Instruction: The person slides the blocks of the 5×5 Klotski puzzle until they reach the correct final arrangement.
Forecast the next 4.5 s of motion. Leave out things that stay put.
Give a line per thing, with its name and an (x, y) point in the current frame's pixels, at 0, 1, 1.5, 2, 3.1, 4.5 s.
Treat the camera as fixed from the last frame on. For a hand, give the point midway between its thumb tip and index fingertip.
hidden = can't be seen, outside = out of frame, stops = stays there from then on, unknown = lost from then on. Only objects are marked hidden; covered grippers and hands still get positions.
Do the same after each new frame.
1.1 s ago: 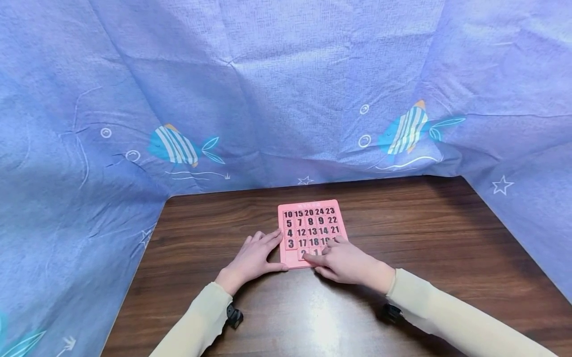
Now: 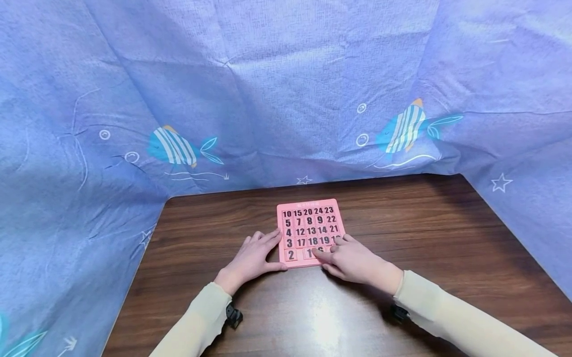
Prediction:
pink tile number 16: (336, 239) (336, 239) (335, 239) (339, 250) stops
right hand: (318, 262) (339, 258) (337, 245) (345, 254) (337, 233) (335, 217)

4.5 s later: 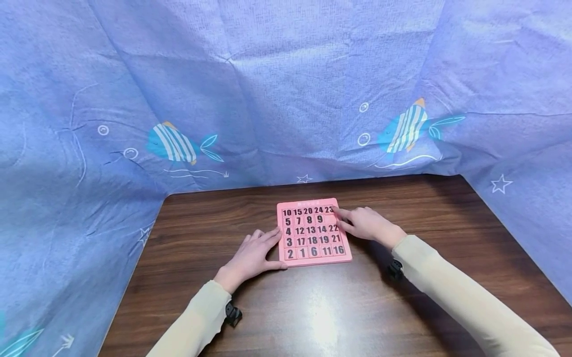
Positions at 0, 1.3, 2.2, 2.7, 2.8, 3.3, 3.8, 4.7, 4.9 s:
right hand: (335, 216) (331, 218) (318, 220) (311, 220) (306, 220) (307, 220) (307, 220) (301, 220) (296, 225)

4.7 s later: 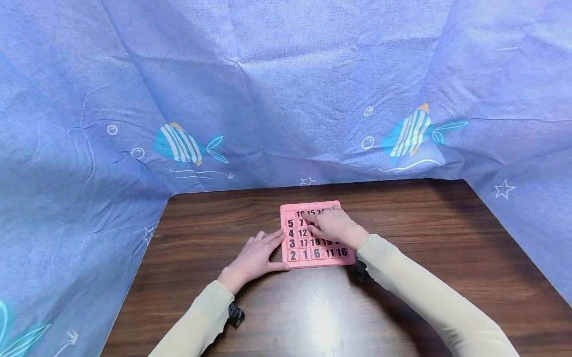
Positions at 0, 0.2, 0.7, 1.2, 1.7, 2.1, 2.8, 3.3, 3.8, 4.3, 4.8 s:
pink tile number 2: (293, 256) (293, 256) (293, 256) (293, 256) (293, 256) (293, 256) (293, 247) stops
right hand: (304, 222) (300, 226) (293, 226) (295, 239) (296, 234) (298, 239) (299, 250) (299, 254) (310, 265) (306, 267) (300, 261)

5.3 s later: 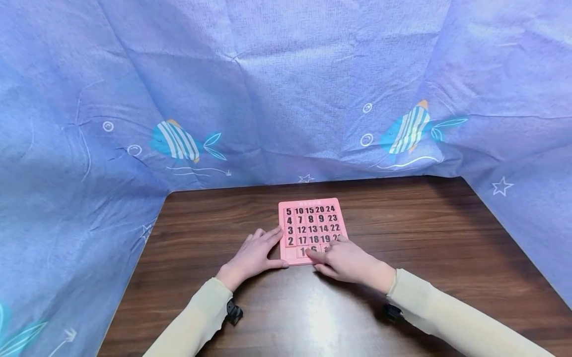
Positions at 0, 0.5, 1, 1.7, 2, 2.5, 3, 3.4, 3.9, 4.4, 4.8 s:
pink tile number 16: hidden hidden hidden (341, 250) (341, 250) (341, 250) (335, 250) (329, 251) stops
pink tile number 21: (337, 238) (337, 238) (337, 238) (337, 238) (337, 238) (337, 238) (337, 238) (338, 238) (339, 247) stops
right hand: (310, 263) (303, 264) (320, 262) (329, 261) (330, 263) (327, 262) (341, 260) (334, 252) (337, 252) (338, 238) (342, 244)

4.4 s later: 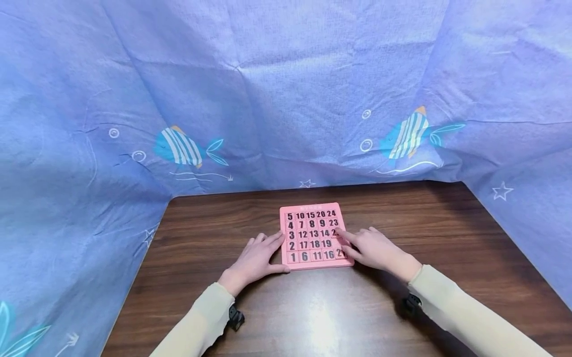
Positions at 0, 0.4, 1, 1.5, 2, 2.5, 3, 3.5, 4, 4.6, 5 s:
right hand: (339, 242) (342, 248) (339, 233) (339, 241) (337, 226) (339, 230) (325, 223) (333, 221) (313, 222) (318, 221) (306, 223)

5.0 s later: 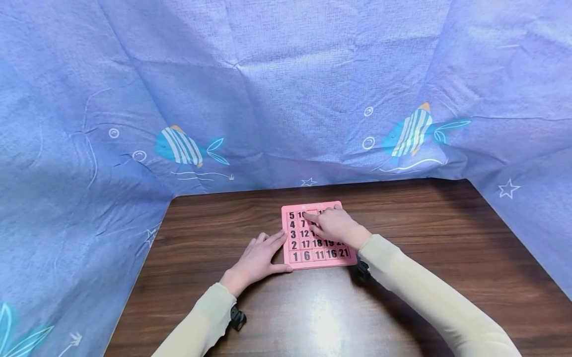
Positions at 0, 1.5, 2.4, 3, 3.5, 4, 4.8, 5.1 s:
right hand: (307, 222) (306, 222) (294, 228) (299, 234) (297, 228) (298, 237) (300, 252) (299, 245)

